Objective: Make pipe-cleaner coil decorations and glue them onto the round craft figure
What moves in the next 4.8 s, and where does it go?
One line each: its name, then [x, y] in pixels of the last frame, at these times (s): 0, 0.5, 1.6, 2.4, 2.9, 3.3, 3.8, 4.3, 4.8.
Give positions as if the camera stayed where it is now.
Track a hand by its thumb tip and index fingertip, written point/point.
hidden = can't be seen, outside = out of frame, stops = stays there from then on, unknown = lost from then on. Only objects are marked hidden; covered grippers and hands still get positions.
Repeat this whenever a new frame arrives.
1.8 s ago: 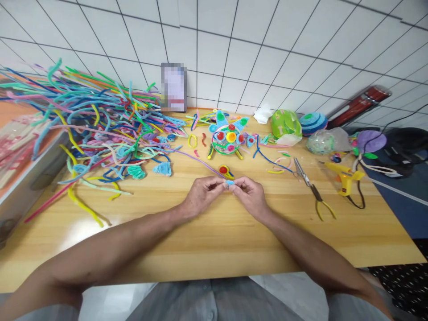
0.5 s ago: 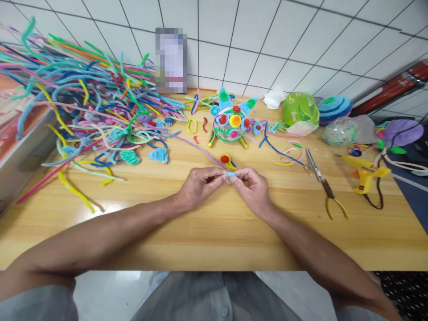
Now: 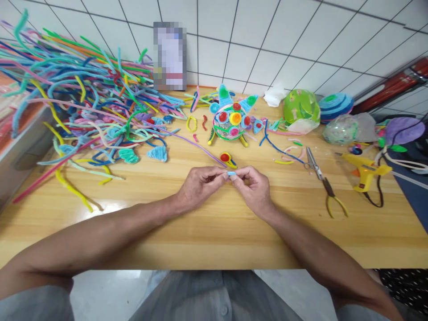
small light-blue pipe-cleaner coil: [231, 174] [232, 174] [230, 174] [232, 183] [232, 180] [230, 176] stops
left hand: [230, 177]/[234, 180] [231, 177]/[234, 179] [226, 175]/[231, 178] [224, 189]/[231, 182] [225, 185]/[230, 180] [225, 179]/[228, 179] [225, 178]/[228, 180] [225, 176]/[223, 183] [224, 175]/[221, 182]
right hand: [232, 176]/[232, 179] [233, 176]/[231, 178] [231, 176]/[230, 178] [235, 185]/[231, 182] [234, 182]/[230, 181] [231, 178]/[229, 178] stops

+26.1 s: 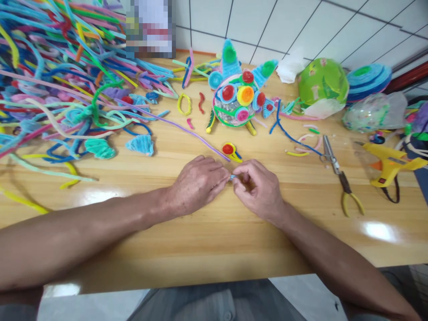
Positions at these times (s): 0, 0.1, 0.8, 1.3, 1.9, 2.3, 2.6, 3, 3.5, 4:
right hand: [237, 177]/[235, 178] [237, 177]/[235, 181] [236, 177]/[235, 180] [236, 178]/[235, 180] [237, 177]/[234, 177] [239, 174]/[240, 175] [239, 175]/[235, 177] [241, 172]/[236, 173] [240, 173]/[244, 179] [240, 173]/[242, 175]

